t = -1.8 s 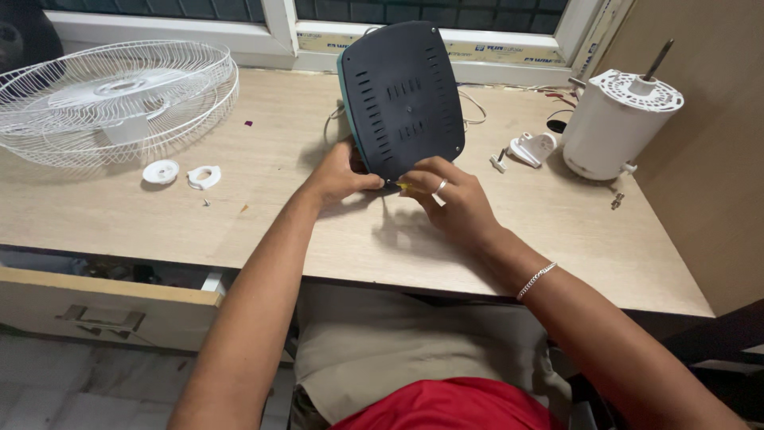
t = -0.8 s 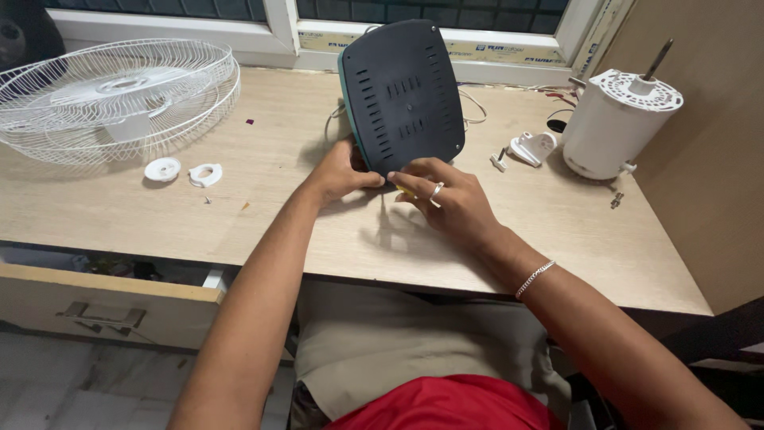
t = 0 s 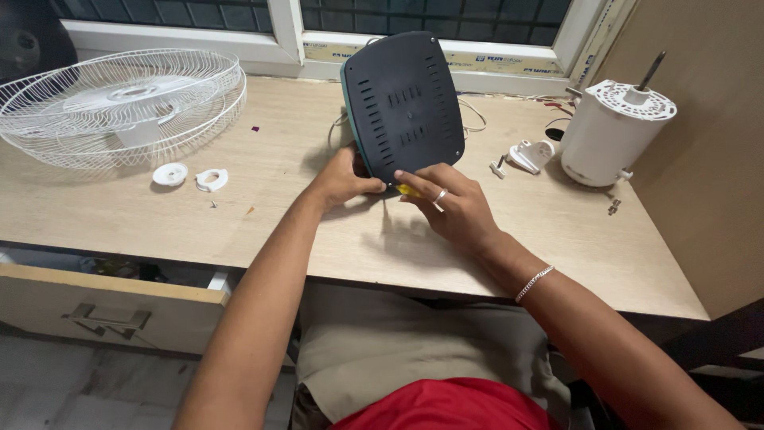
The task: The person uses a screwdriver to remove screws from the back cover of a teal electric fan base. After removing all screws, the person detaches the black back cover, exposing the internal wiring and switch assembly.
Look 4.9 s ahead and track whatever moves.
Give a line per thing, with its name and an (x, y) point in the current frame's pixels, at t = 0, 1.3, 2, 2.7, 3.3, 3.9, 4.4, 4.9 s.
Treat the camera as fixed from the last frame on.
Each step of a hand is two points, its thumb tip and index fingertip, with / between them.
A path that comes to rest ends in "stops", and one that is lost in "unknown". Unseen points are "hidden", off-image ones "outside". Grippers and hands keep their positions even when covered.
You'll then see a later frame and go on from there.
right hand: (405, 199)/(399, 173) (408, 193)/(400, 172) (411, 188)/(402, 161) (413, 192)/(399, 167) (415, 195)/(407, 167) (412, 194)/(406, 170) (411, 196)/(403, 168) (412, 193)/(406, 157)

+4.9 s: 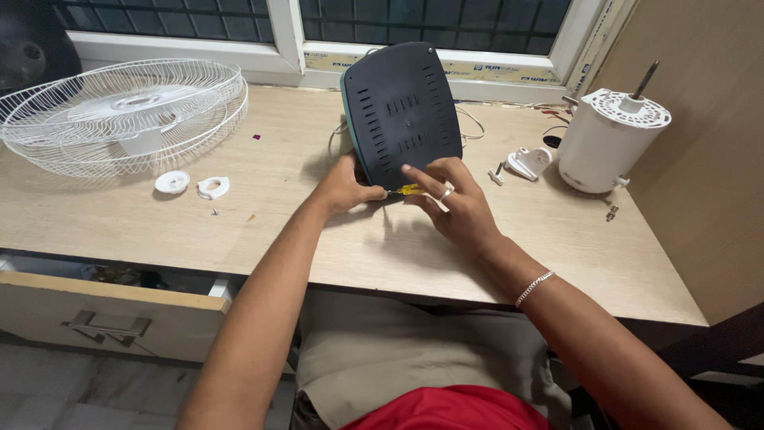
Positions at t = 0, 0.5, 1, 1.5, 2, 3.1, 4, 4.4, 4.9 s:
yellow screwdriver: (409, 190) (410, 189) (408, 190) (410, 192) (428, 177) (414, 171) (415, 171) (412, 175) (410, 178)
right hand: (410, 199)/(404, 163) (414, 199)/(405, 169) (409, 206)/(401, 182) (410, 200)/(402, 173) (427, 181)/(427, 151) (406, 174)/(416, 159) (402, 177)/(414, 162) (401, 184)/(412, 165) (409, 178)/(401, 159)

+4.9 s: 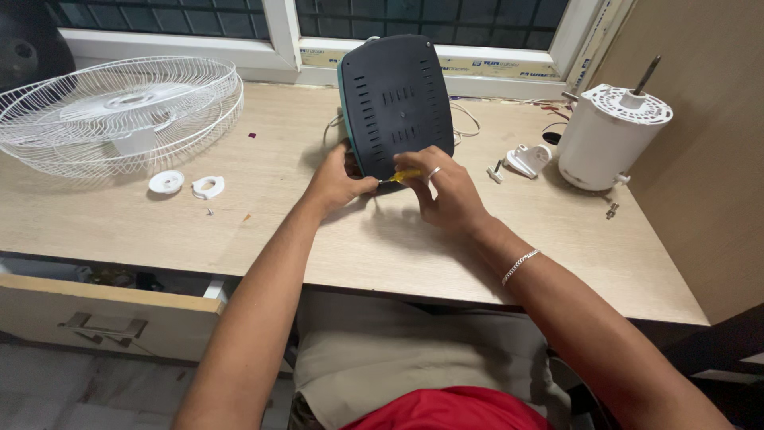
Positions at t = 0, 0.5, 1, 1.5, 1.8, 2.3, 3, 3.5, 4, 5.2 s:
yellow screwdriver: (406, 176) (402, 176) (403, 176) (401, 179) (405, 175) (430, 167) (414, 203) (419, 206) (420, 208) (414, 206)
small silver screw: (381, 182) (381, 182) (381, 181) (381, 181) (381, 182) (380, 182) (381, 182) (382, 182) (384, 161) (404, 175)
left hand: (376, 185)/(365, 148) (376, 185)/(365, 148) (376, 185)/(365, 149) (376, 185)/(365, 148) (375, 185)/(365, 146) (376, 181)/(338, 119) (390, 192)/(393, 177) (391, 201)/(386, 180) (389, 165)/(383, 159) (407, 185)/(402, 171)
right hand: (404, 176)/(397, 157) (399, 180)/(394, 157) (400, 178)/(390, 156) (401, 183)/(391, 163) (408, 181)/(396, 155) (432, 178)/(420, 145) (422, 203)/(414, 200) (425, 195)/(411, 192) (424, 194)/(409, 191) (406, 179)/(407, 176)

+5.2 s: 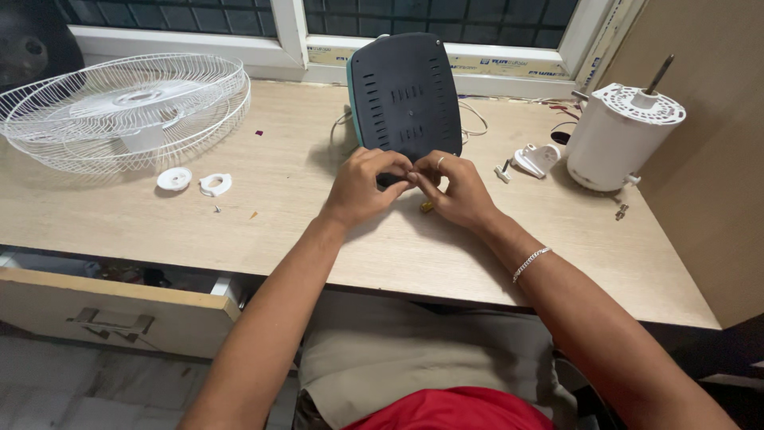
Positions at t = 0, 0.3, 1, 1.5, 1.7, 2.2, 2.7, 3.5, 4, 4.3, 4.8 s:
teal fan base with black back cover: (405, 110) (405, 110) (405, 110) (405, 110) (405, 110) (405, 110) (405, 110) (405, 110) (397, 110) (401, 104) (383, 109)
small silver screw: (411, 174) (411, 175) (404, 170) hidden hidden hidden (198, 215) (204, 218) stops
left hand: (414, 185)/(409, 171) (411, 183)/(410, 169) (403, 174)/(401, 169) (353, 185)/(350, 183) (279, 173)/(277, 165) (185, 216)/(178, 204) (193, 220)/(181, 203) (364, 186)/(331, 160) (379, 182)/(362, 156) (364, 152)/(360, 139) (364, 154)/(331, 125)
right hand: (412, 179)/(414, 175) (413, 177)/(415, 173) (417, 172)/(411, 165) (402, 180)/(394, 172) (378, 206)/(367, 202) (273, 228)/(269, 224) (271, 230)/(263, 227) (364, 237)/(345, 233) (463, 137)/(463, 123) (447, 156)/(449, 141) (411, 181)/(417, 156)

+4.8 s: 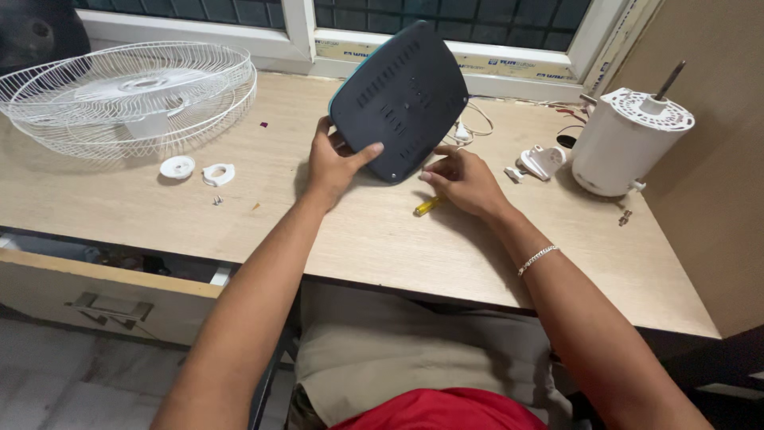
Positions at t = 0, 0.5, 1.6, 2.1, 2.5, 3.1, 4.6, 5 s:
teal fan base with black back cover: (399, 103) (409, 116) (418, 117) stops
yellow screwdriver: (427, 207) (424, 212) (420, 173) (423, 172) (413, 173) (420, 175) (404, 176) (410, 176)
left hand: (380, 147)/(348, 116) (372, 136)/(366, 130) (383, 173)/(376, 136) stops
right hand: (426, 175)/(433, 151) (415, 224)/(408, 210) (437, 174)/(433, 164) (428, 176)/(427, 171) (422, 174)/(424, 171) (416, 180)/(417, 167) (408, 183)/(399, 172) (408, 177)/(420, 179)

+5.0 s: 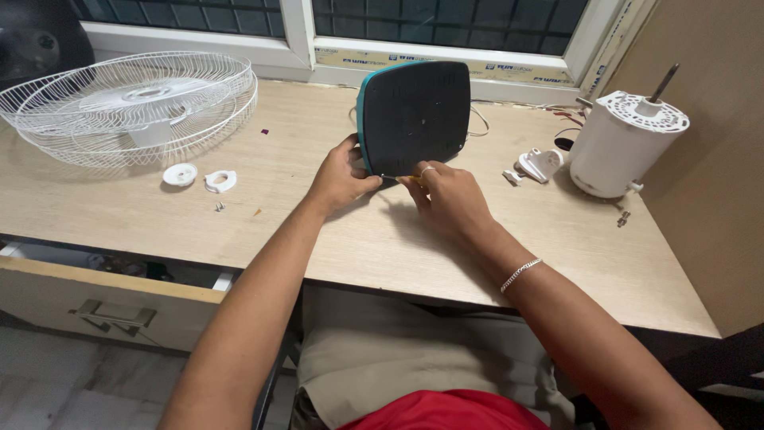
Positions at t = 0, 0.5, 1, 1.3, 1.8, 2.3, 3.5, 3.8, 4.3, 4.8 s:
yellow screwdriver: (403, 179) (396, 179) (406, 178) (401, 179) (405, 178) (409, 181) (409, 174) (408, 177) (410, 175) (426, 161)
right hand: (403, 180)/(415, 182) (402, 185)/(404, 181) (402, 178)/(417, 182) (400, 186)/(403, 175) (401, 188)/(401, 166) (399, 187)/(402, 168) (403, 183)/(409, 166) (409, 182)/(405, 167) (409, 182)/(406, 170) (417, 166)/(430, 134)

